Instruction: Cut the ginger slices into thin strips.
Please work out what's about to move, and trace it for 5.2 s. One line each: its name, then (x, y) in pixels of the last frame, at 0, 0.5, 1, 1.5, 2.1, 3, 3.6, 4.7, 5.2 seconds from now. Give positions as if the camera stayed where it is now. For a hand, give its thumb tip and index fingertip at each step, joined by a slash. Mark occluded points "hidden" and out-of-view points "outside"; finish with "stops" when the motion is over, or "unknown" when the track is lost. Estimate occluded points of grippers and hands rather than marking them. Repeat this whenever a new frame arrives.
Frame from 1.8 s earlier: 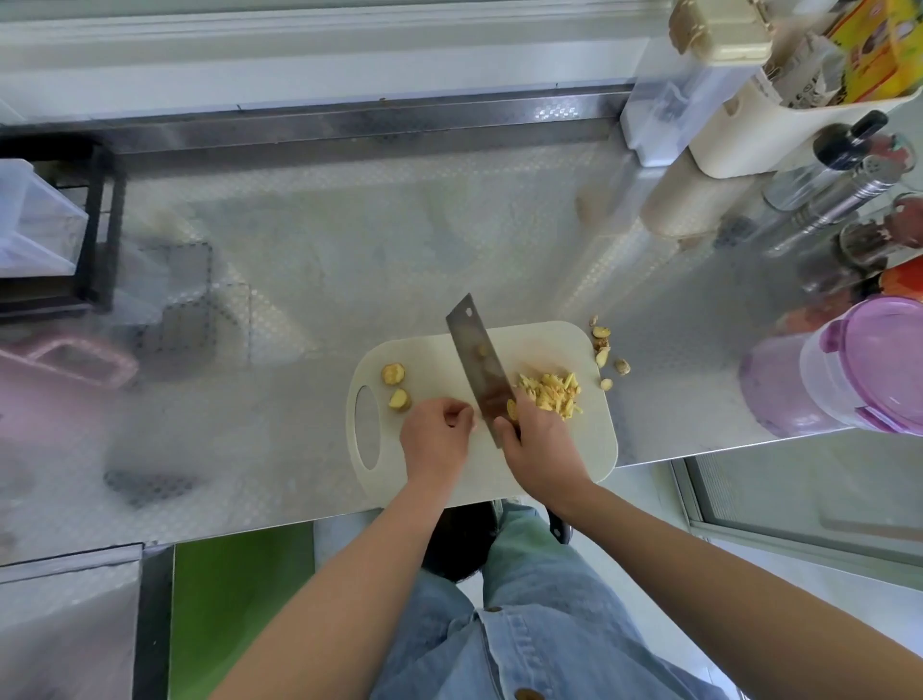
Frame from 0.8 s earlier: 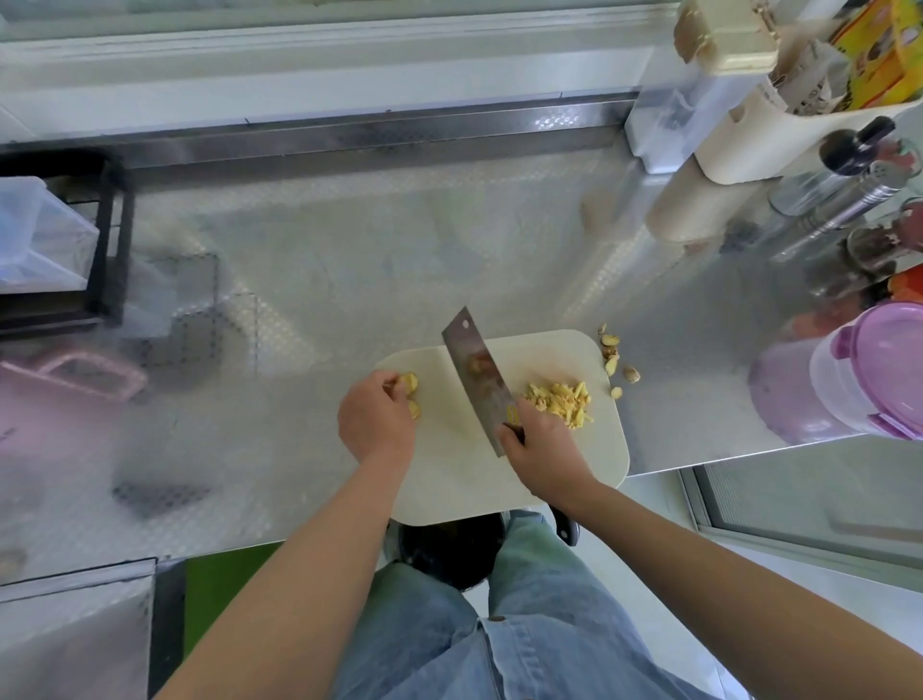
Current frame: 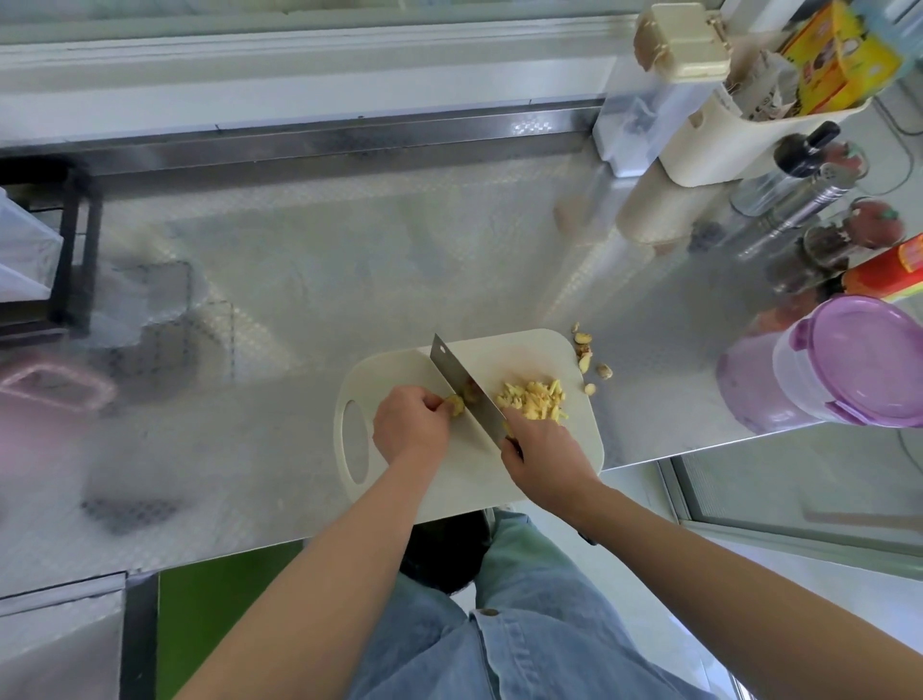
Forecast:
cleaver with black handle: (476, 397) (487, 425) (484, 416) (477, 414) (470, 413) (469, 401) (457, 405) (449, 398) (456, 403)
yellow ginger piece: (456, 406) (468, 430) (466, 435) (465, 436) (463, 436) (462, 439) stops
left hand: (454, 398)/(448, 406) (467, 419)/(457, 434) (462, 421)/(448, 434) (460, 424)/(457, 439) (461, 424)/(456, 439) (453, 427)/(450, 435) (456, 430)/(456, 440) stops
right hand: (509, 433)/(508, 439) (524, 467)/(527, 472) (515, 457)/(524, 467) (506, 457)/(514, 467) (496, 455)/(501, 459) (489, 439)/(490, 433) (482, 442)/(486, 444) (476, 436)/(478, 436) (480, 440)/(486, 441)

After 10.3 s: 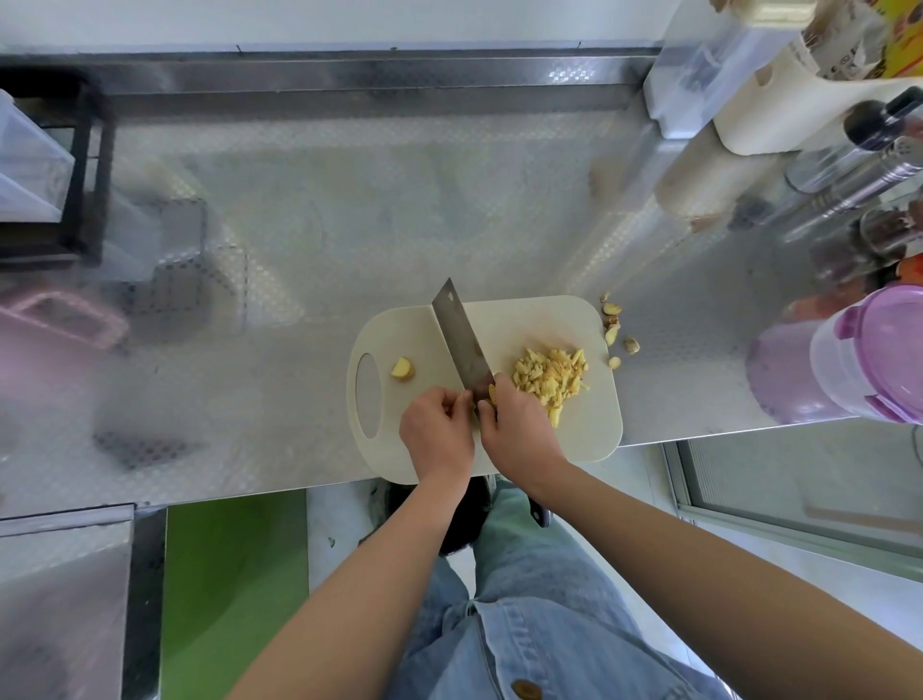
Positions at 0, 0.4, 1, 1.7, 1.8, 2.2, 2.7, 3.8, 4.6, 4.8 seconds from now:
cleaver with black handle: (467, 354) (469, 351) (471, 349) (465, 363) (462, 361) (454, 339) (460, 352) (497, 341) (487, 377) (524, 365)
left hand: (461, 389)/(463, 408) (463, 389)/(461, 407) (460, 391)/(462, 398) (453, 394)/(455, 400) (454, 395)/(456, 399) (457, 388)/(457, 400) (457, 397)/(460, 401) (444, 390)/(448, 397) (426, 395)/(431, 398) (476, 429)/(470, 420)
right hand: (485, 396)/(492, 404) (488, 394)/(495, 400) (488, 392)/(496, 398) (484, 404)/(489, 392) (483, 404)/(485, 394) (472, 383)/(480, 386) (480, 398)/(483, 399) (508, 380)/(515, 390) (512, 417)/(515, 411) (538, 409)/(542, 411)

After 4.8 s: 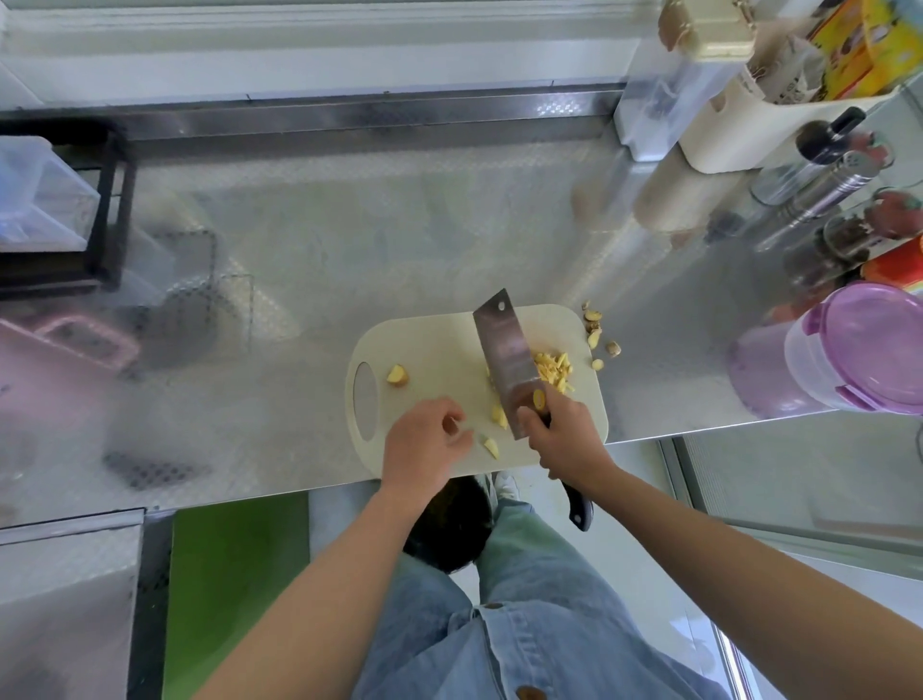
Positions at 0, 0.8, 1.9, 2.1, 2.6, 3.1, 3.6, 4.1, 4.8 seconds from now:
cleaver with black handle: (511, 367) (482, 385) (455, 388) (455, 388) (446, 374) (479, 346) (486, 361) (511, 351) (466, 362)
yellow ginger piece: (397, 375) (397, 375) (397, 375) (397, 375) (397, 375) (397, 375) (397, 375) (398, 372) (459, 394)
left hand: (468, 429)/(462, 421) (459, 412)/(453, 417) (455, 406)/(460, 408) (457, 402)/(455, 402) (458, 403)/(462, 406) (461, 406)/(461, 407) (409, 385)/(414, 388) (397, 369)/(383, 362) (461, 388)/(450, 390)
right hand: (525, 407)/(529, 410) (509, 419)/(518, 422) (502, 423)/(498, 422) (502, 423)/(498, 422) (488, 415)/(485, 413) (501, 381)/(509, 385) (503, 399)/(510, 402) (523, 388)/(528, 395) (492, 402)/(499, 405)

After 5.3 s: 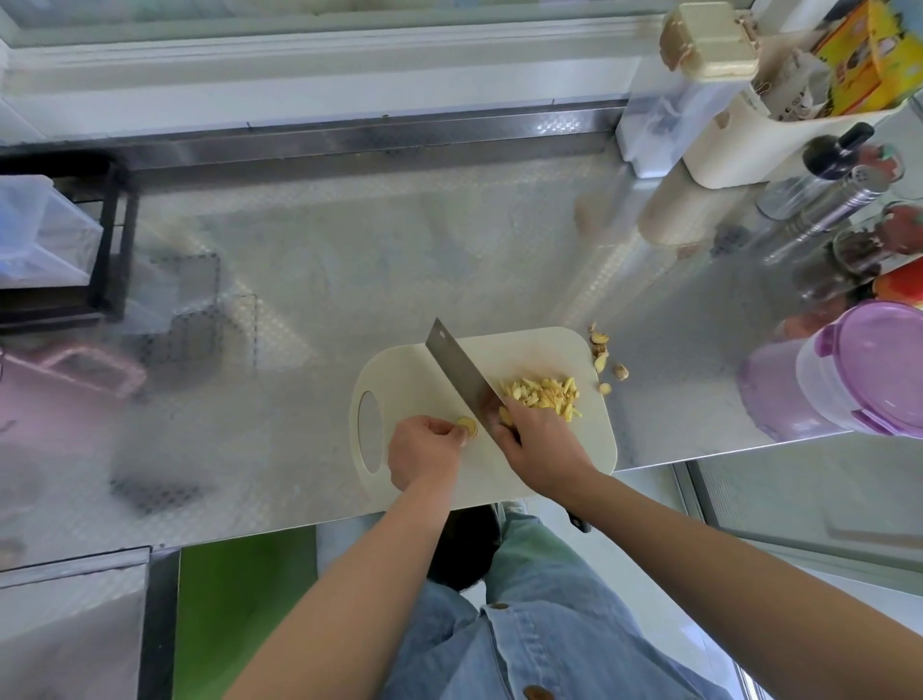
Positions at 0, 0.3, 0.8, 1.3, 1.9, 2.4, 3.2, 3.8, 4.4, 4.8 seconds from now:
cleaver with black handle: (470, 384) (466, 391) (454, 394) (459, 384) (453, 393) (459, 390) (460, 380) (459, 393) (450, 397) (462, 377)

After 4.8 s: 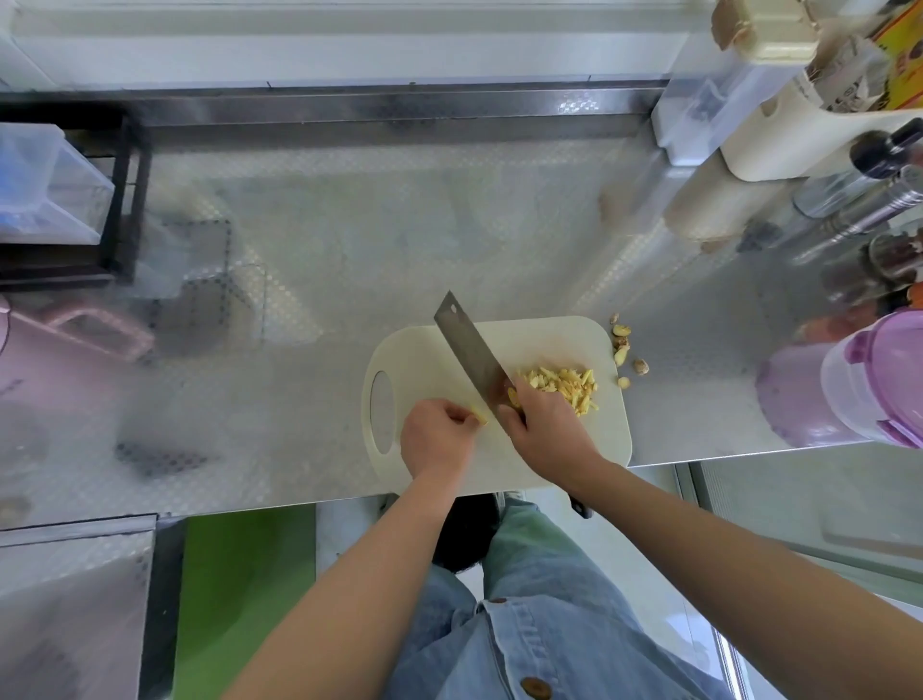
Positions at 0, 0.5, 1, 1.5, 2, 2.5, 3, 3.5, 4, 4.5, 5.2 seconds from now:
cleaver with black handle: (480, 362) (468, 386) (474, 365) (467, 385) (491, 358) (500, 392) (484, 347) (482, 374) (476, 374) (508, 374) (479, 364)
left hand: (473, 417)/(474, 419) (471, 416)/(474, 417) (467, 419)/(470, 420) (464, 417)/(473, 419) (465, 417)/(469, 418) (438, 417)/(441, 416) (514, 351)/(510, 396) (463, 368)/(474, 389) (450, 367)/(451, 384) (483, 359)/(488, 388) (454, 342)/(458, 372)
right hand: (506, 401)/(512, 401) (505, 423)/(507, 424) (498, 404)/(505, 406) (497, 421)/(507, 427) (505, 395)/(514, 407) (515, 431)/(527, 437) (533, 407)/(523, 395) (528, 409)/(496, 374) (527, 402)/(510, 351) (553, 330)/(506, 352) (530, 363)/(516, 346)

